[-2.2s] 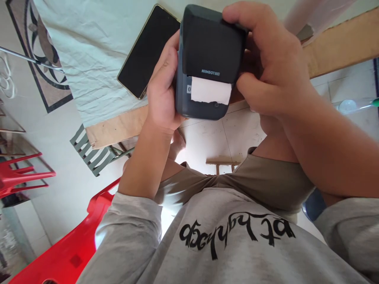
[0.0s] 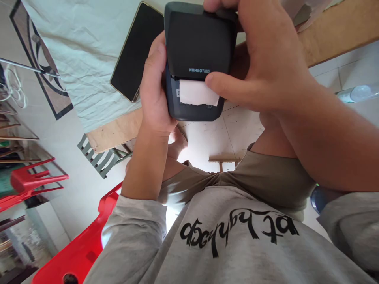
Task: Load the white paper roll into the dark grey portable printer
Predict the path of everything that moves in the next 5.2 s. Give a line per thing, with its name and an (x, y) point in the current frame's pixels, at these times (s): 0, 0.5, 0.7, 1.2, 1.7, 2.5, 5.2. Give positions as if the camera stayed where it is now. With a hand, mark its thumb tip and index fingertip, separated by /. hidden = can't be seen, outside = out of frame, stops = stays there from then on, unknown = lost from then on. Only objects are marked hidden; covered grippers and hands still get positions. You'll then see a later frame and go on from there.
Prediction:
thick white paper roll: hidden hidden hidden (201, 61) (205, 68) (278, 19) (245, 51)
left hand: (156, 35)/(180, 32) (148, 33)/(173, 32) (161, 35)/(180, 27) (155, 39)/(186, 35) (166, 36)/(201, 40) (165, 36)/(185, 41) (170, 37)/(184, 33)
right hand: (208, 72)/(196, 24) (209, 74)/(202, 19) (222, 41)/outside outside (214, 72)/(218, 57) outside/(220, 12) outside

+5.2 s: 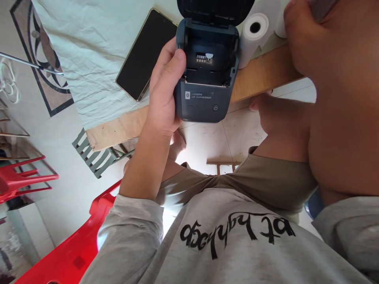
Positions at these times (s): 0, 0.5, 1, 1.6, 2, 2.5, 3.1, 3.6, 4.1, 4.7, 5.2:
dark grey portable printer: (206, 69) (206, 69) (204, 75) (202, 78) (201, 71) (207, 70) stops
thick white paper roll: (253, 37) (253, 37) (253, 37) (253, 37) (253, 37) (253, 37) (253, 37) (253, 37) (253, 37) (253, 37) (247, 80)
thin white paper roll with wide core: (283, 22) hidden hidden (213, 59) (206, 74) (209, 75) hidden hidden hidden hidden hidden
left hand: (183, 41)/(196, 38) (173, 45)/(194, 43) (176, 31)/(197, 52) (174, 34)/(200, 53) (186, 48)/(189, 20) (162, 30)/outside (202, 42)/outside (191, 61)/(193, 26) (184, 59)/(190, 23) (186, 59)/(192, 24) (138, 9)/outside

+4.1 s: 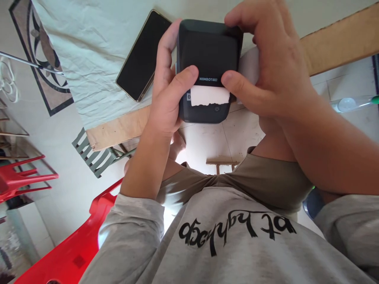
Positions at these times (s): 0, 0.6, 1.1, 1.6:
thick white paper roll: (249, 65) (249, 65) (246, 81) (255, 72)
left hand: (184, 61)/(190, 25) (186, 60)/(192, 26) (139, 13)/outside (181, 60)/(144, 15)
right hand: (224, 75)/(215, 31) (225, 76)/(224, 28) (227, 113)/(228, 24) (232, 107)/(226, 25)

